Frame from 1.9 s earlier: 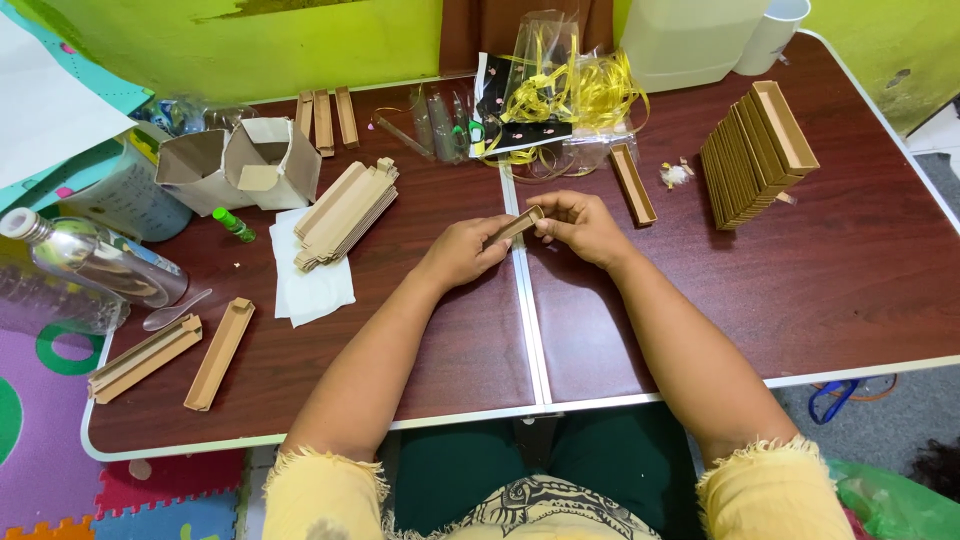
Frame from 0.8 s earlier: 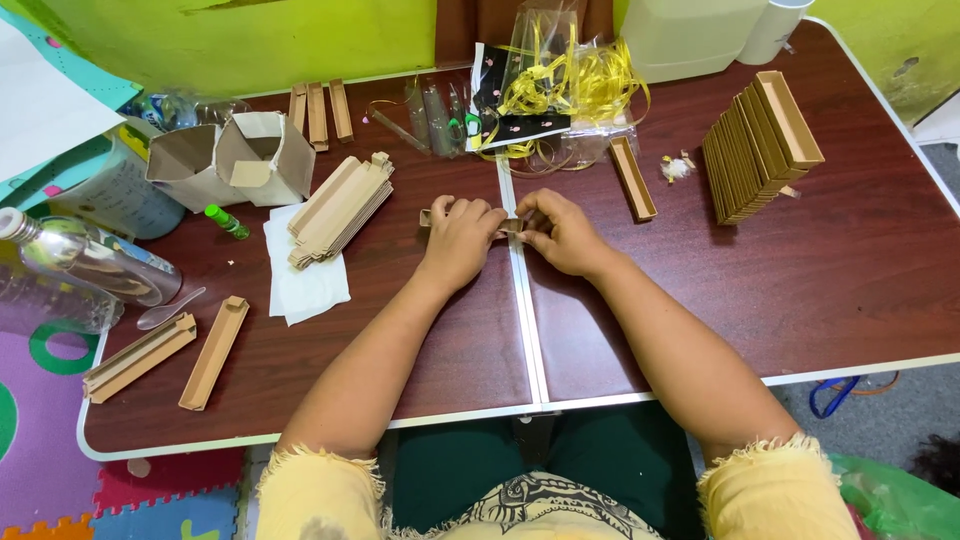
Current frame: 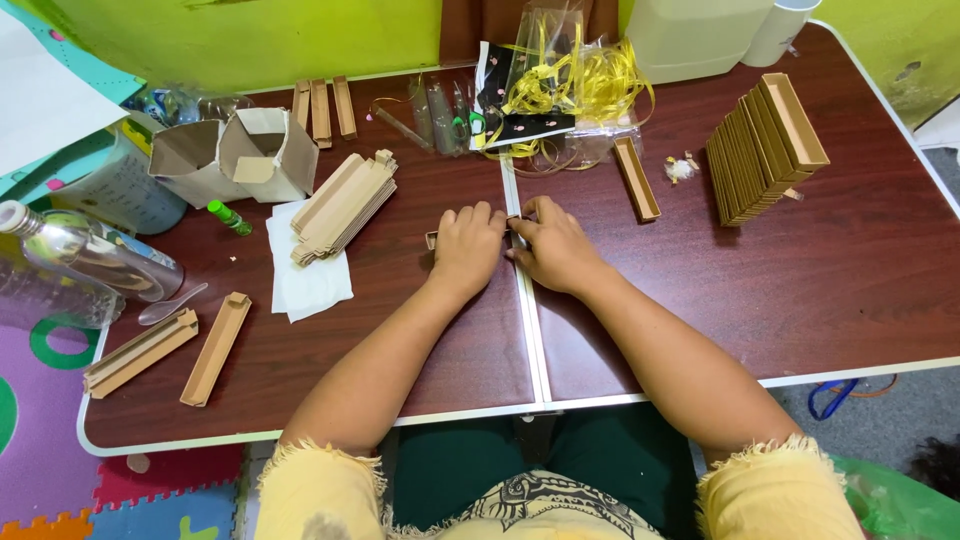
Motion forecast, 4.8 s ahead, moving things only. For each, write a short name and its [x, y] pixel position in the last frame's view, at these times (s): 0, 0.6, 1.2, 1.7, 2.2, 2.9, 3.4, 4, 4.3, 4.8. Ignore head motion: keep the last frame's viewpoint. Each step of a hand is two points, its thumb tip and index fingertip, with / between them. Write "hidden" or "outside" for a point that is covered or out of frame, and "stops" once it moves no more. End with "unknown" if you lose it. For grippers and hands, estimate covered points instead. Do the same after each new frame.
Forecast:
narrow brown cardboard tray: [478, 239] [477, 235] [467, 225] [474, 219] [487, 217] [498, 195] [493, 212] [500, 213] [499, 213] [489, 194]
left hand: [497, 224]/[498, 217] [493, 227]/[494, 222] [494, 228]/[487, 235] [498, 225]/[492, 232] [505, 214]/[507, 212] [513, 219]/[511, 202] [506, 238]/[510, 218] [509, 242]/[515, 220] [508, 242]/[514, 218] [505, 223]/[506, 209]
right hand: [514, 254]/[509, 226] [522, 243]/[516, 224] [525, 244]/[505, 243] [519, 255]/[509, 242] [511, 246]/[518, 241] [506, 248]/[509, 240] [517, 262]/[511, 256] [519, 263]/[515, 259] [521, 263]/[511, 255] [518, 256]/[504, 249]

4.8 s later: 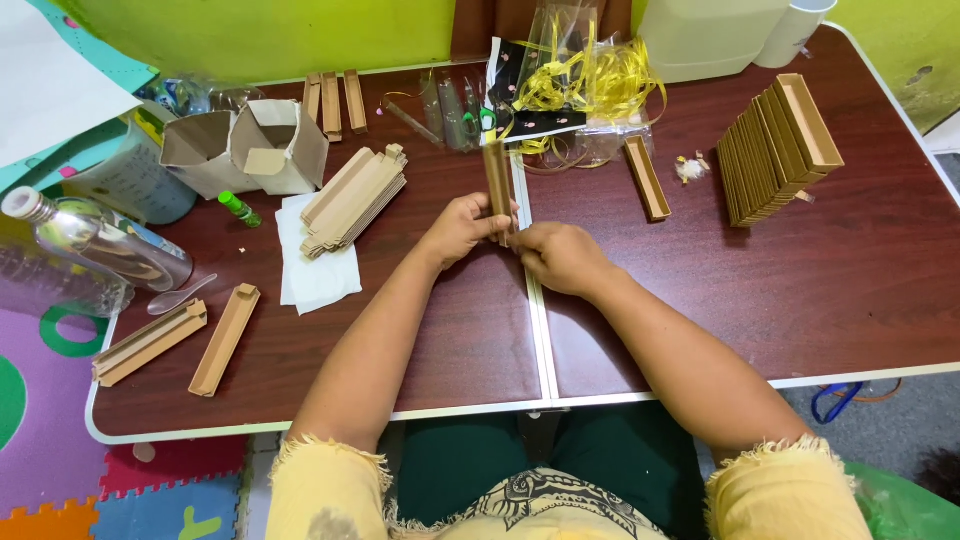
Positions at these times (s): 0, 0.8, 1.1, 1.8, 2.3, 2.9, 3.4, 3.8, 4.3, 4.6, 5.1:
narrow brown cardboard tray: [499, 192] [527, 241] [524, 241] [516, 215] [662, 137] [648, 169] [646, 171] [644, 173] [655, 171] [669, 168] [673, 157]
narrow brown cardboard tray: [648, 179] [648, 179] [648, 179] [648, 179] [648, 179] [648, 179] [648, 179] [648, 179] [654, 175] [668, 172] [670, 162]
left hand: [514, 221]/[516, 207] [520, 267]/[533, 251] [520, 261]/[531, 247] [490, 194]/[517, 209] [500, 209]/[517, 209] [512, 219]/[520, 213] [514, 222]/[521, 216] stops
right hand: [526, 255]/[513, 247] [560, 206]/[553, 185] [562, 208]/[551, 191] [547, 215]/[542, 196] [659, 171]/[676, 163] [645, 192]/[660, 188] [644, 196]/[656, 193] [642, 196]/[656, 190] [650, 195]/[671, 168] [663, 190]/[686, 164] [669, 184]/[692, 158]

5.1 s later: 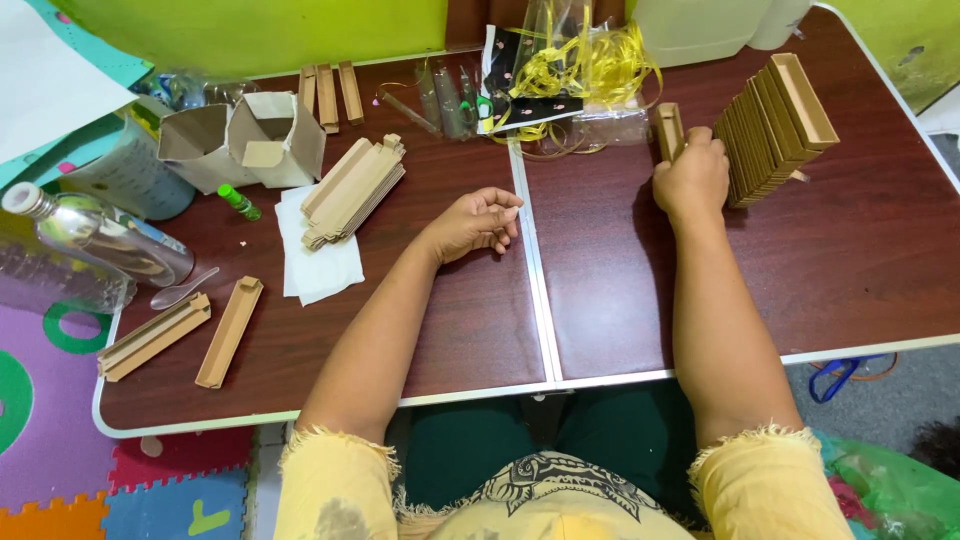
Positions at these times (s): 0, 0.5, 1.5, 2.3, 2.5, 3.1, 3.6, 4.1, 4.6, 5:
die-cut cardboard tray blank: [351, 185] [351, 185] [351, 187] [346, 188] [346, 188] [349, 187] [346, 182] [501, 158] [541, 175] [530, 177]
left hand: [516, 214]/[521, 204] [519, 214]/[521, 204] [385, 183]/[377, 182] [379, 181]/[377, 185] [377, 177]/[376, 182] [373, 175]/[375, 180] [371, 180]/[371, 165] [488, 197]/[504, 188] [516, 198]/[515, 182] [515, 195]/[516, 181]
right hand: [669, 169]/[691, 142] [637, 160]/[671, 122] [547, 217]/[543, 196] [545, 217]/[541, 196] [544, 218]/[541, 195] [547, 216]/[544, 194] [547, 215]/[544, 195] [579, 158]/[555, 170] [558, 186]/[554, 170] [550, 188]/[549, 161]

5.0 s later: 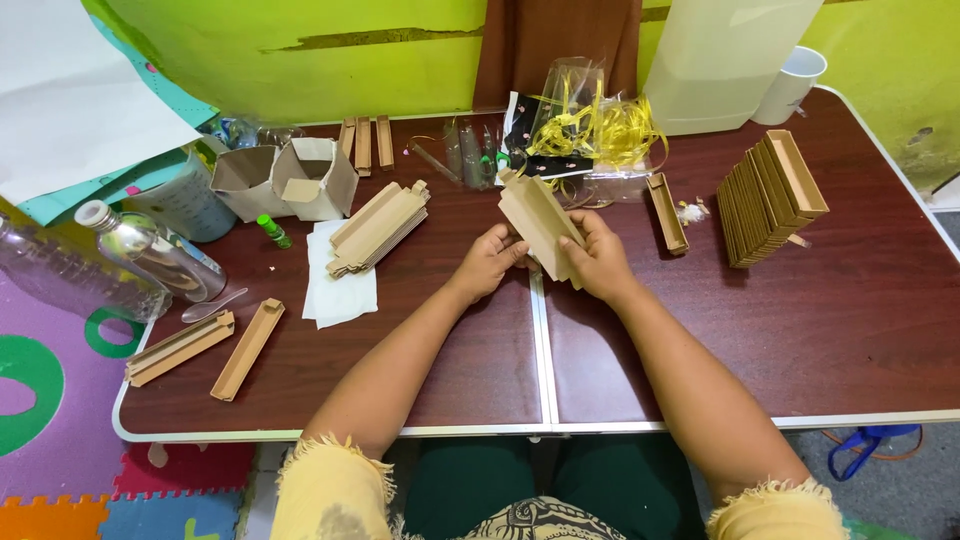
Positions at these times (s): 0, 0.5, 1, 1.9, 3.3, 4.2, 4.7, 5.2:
die-cut cardboard tray blank: [542, 228] [526, 243] [526, 242] [524, 228] [527, 230] [521, 234] [522, 229] [516, 225]
left hand: [528, 244]/[530, 231] [529, 242]/[525, 234] [526, 244]/[523, 241] [511, 235]/[513, 243] [522, 247]/[521, 221] [525, 249]/[519, 251] [526, 247]/[521, 249] [519, 240]/[515, 242]
right hand: [561, 239]/[561, 215] [542, 257]/[538, 243] [538, 262]/[541, 237] [532, 281]/[524, 248] [544, 256]/[548, 251] [544, 263]/[549, 254] [549, 256]/[555, 251] [555, 246]/[561, 244]

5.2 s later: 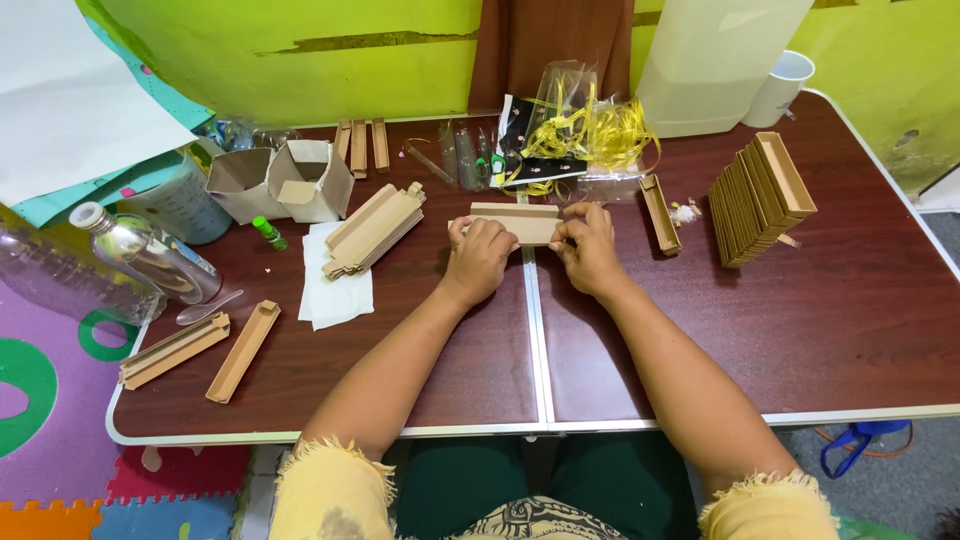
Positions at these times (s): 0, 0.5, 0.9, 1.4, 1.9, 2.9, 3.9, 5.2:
die-cut cardboard tray blank: [513, 225] [518, 231] [525, 227] [524, 234] [526, 226] [530, 269] [531, 272] [534, 259]
right hand: [551, 245]/[558, 243] [537, 257]/[541, 254] [544, 250]/[550, 246] [537, 262]/[543, 256] [542, 251]/[549, 246] [547, 251]/[540, 247] [545, 251]/[545, 250] [556, 241]/[563, 239]

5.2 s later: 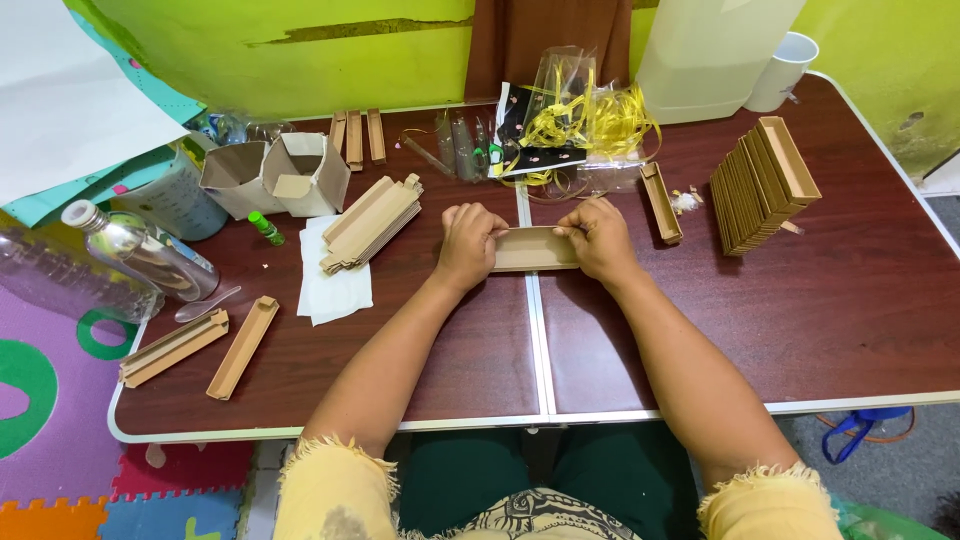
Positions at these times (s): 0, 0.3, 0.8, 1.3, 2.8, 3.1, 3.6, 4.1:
left hand: [505, 227]/[503, 229] [505, 227]/[502, 226] [512, 233]/[507, 235] [499, 219]/[482, 188] [524, 235]/[519, 223] stops
right hand: [557, 230]/[564, 228] [560, 227]/[570, 222] [537, 247]/[548, 249] [554, 224]/[562, 221] [534, 241]/[533, 239] [533, 247]/[531, 240] [534, 247]/[538, 224] [531, 246]/[530, 223]

